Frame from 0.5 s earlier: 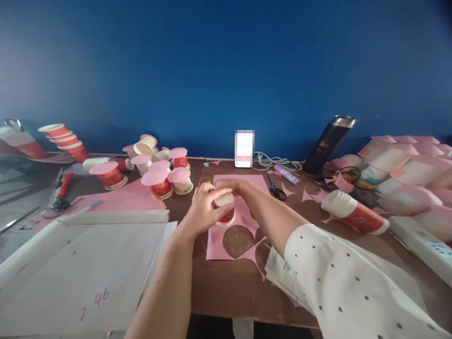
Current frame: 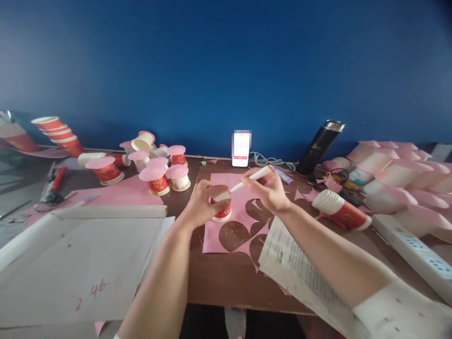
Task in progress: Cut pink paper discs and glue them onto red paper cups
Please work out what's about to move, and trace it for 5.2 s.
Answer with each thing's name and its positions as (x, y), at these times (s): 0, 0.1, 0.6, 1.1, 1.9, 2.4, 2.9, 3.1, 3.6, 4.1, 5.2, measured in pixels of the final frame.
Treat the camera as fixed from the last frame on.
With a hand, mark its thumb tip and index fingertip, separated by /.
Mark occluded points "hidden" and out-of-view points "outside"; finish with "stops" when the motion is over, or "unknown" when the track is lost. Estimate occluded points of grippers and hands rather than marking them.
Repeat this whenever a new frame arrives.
red paper cup: (222, 207) (221, 205) (223, 202) (223, 201) (223, 202) (222, 205) (221, 206) (221, 205) (217, 184) (202, 176) (275, 165)
white marker pen: (251, 179) (258, 196) (227, 230) (222, 228) (227, 231) (266, 207) (267, 189) (260, 193) (259, 193) (258, 193) (250, 197)
left hand: (228, 200)/(228, 188) (228, 200)/(229, 188) (228, 200)/(228, 187) (228, 200)/(228, 187) (228, 200)/(228, 187) (227, 199)/(228, 187) (229, 199)/(229, 187) (228, 199)/(229, 187) (214, 181)/(206, 165) (205, 180)/(195, 167) (200, 187)/(200, 182)
right hand: (243, 179)/(241, 182) (246, 199)/(243, 201) (219, 229)/(211, 222) (224, 231)/(210, 220) (223, 234)/(218, 230) (253, 205)/(251, 209) (263, 185)/(258, 190) (254, 191)/(250, 193) (253, 191)/(249, 190) (251, 193)/(248, 191) (246, 198)/(241, 192)

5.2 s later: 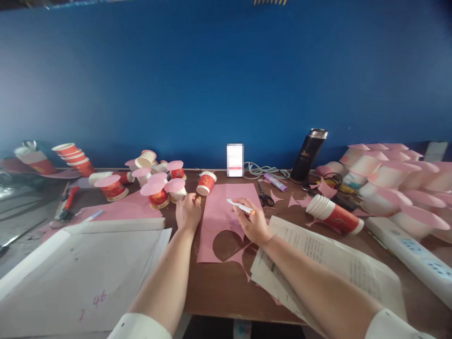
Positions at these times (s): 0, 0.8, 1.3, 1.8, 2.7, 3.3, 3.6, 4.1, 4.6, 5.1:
white marker pen: (240, 206) (241, 208) (246, 204) (245, 203) (244, 201) (240, 203) (241, 202) (242, 201) (206, 184) (201, 188)
small orange marker cap: (197, 199) (177, 212) (167, 235) (213, 189) (218, 197) (221, 202) (222, 202) (224, 203) (200, 196) (198, 197)
left hand: (196, 199)/(196, 195) (177, 214)/(176, 210) (170, 236)/(169, 232) (213, 192)/(210, 188) (218, 199)/(220, 196) (221, 204)/(224, 199) (223, 204)/(225, 202) (224, 206)/(226, 205) (201, 195)/(200, 200) (201, 197)/(198, 196)

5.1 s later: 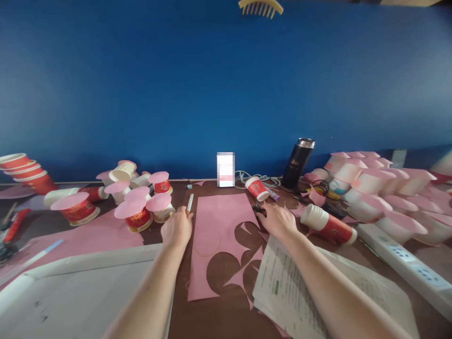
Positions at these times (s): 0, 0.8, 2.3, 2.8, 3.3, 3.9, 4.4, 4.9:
red paper cup: (256, 188) (256, 188) (255, 190) (255, 188) (234, 195) (222, 207) (228, 212) (225, 212)
left hand: (190, 214)/(186, 211) (192, 215)/(187, 212) (194, 217)/(190, 219) (195, 216)/(190, 220) (195, 209)/(195, 203) (217, 224)/(223, 220) (228, 231)/(232, 229) (221, 225)/(223, 227)
right hand: (259, 212)/(261, 209) (256, 211)/(260, 208) (258, 197)/(269, 183) (260, 197)/(268, 187) (244, 207)/(249, 188) (233, 219)/(234, 194) (234, 221)/(234, 200) (231, 222)/(233, 198)

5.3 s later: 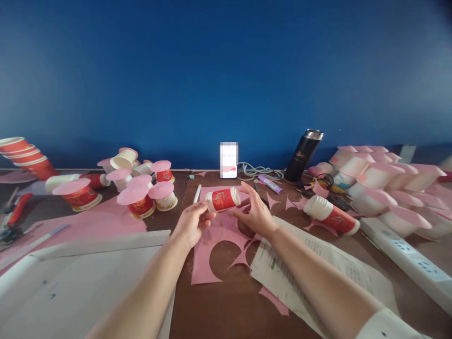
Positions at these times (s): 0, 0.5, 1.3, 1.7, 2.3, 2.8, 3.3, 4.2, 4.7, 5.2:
red paper cup: (222, 200) (231, 200) (228, 206) (228, 206) (228, 206) (227, 206) (228, 205) (225, 187) (232, 190) (224, 189)
white marker pen: (197, 194) (197, 194) (218, 181) (250, 200) (274, 183) (246, 199) (241, 200) (252, 195) (251, 197) (248, 197)
small orange marker cap: (194, 205) (195, 203) (200, 194) (224, 207) (203, 194) hidden hidden (190, 207) stops
left hand: (209, 202)/(208, 203) (199, 202)/(198, 200) (202, 198)/(203, 192) (222, 213)/(227, 203) (201, 198)/(202, 189) (191, 204)/(192, 200) (197, 200)/(197, 195) (214, 205)/(215, 202) (218, 203)/(226, 203) (219, 207)/(221, 203)
right hand: (231, 211)/(242, 182) (232, 205)/(239, 184) (233, 205)/(239, 186) (236, 201)/(227, 202) (267, 178)/(261, 177) (228, 209)/(236, 190) (226, 207)/(235, 189) (241, 193)/(245, 181) (242, 192)/(241, 184) (239, 196)/(241, 184)

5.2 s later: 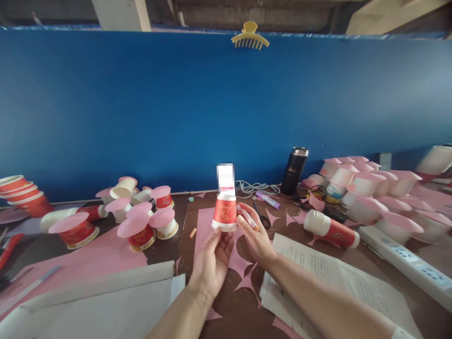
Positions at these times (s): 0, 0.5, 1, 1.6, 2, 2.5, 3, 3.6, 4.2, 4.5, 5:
red paper cup: (225, 213) (228, 214) (226, 214) (215, 215) stops
white marker pen: (249, 218) (250, 221) (248, 221) (249, 247) (250, 245) stops
right hand: (240, 217)/(240, 205) (241, 216)/(239, 206) (240, 217)/(240, 206) (235, 240)/(226, 230) stops

